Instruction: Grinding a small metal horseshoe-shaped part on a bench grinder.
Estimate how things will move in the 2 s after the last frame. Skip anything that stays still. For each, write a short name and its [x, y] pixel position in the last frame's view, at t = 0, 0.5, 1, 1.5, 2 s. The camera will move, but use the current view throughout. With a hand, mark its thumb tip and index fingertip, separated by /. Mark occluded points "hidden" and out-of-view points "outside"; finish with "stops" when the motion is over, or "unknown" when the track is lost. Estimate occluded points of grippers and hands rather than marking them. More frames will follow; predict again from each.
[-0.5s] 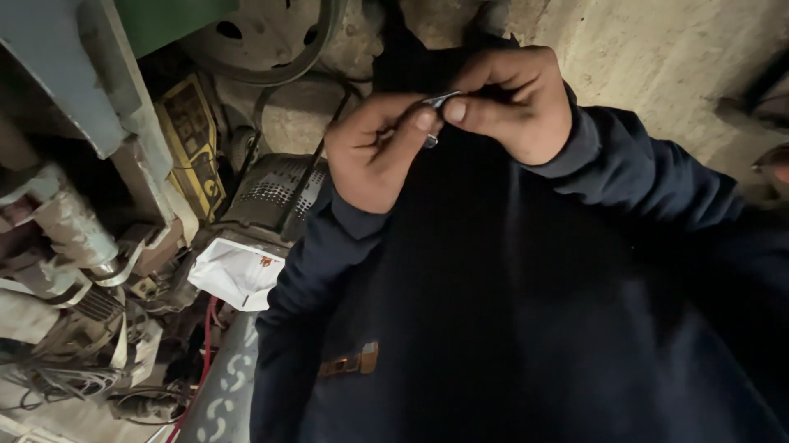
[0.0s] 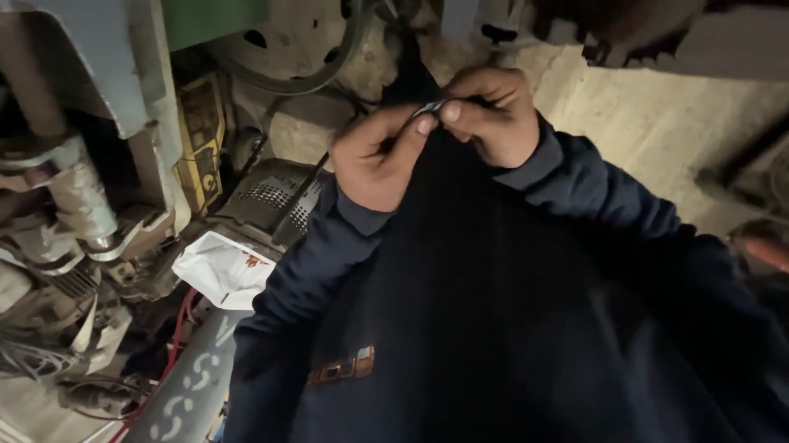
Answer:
small metal horseshoe-shaped part: [432, 107] [442, 71] stops
left hand: [424, 122]/[425, 111] [445, 82]/[441, 74] [453, 77]/[449, 67] [446, 82]/[441, 70] [443, 80]/[439, 64]
right hand: [458, 109]/[445, 107] [455, 76]/[451, 77] [456, 72]/[449, 67] [455, 78]/[447, 74] [459, 71]/[442, 61]

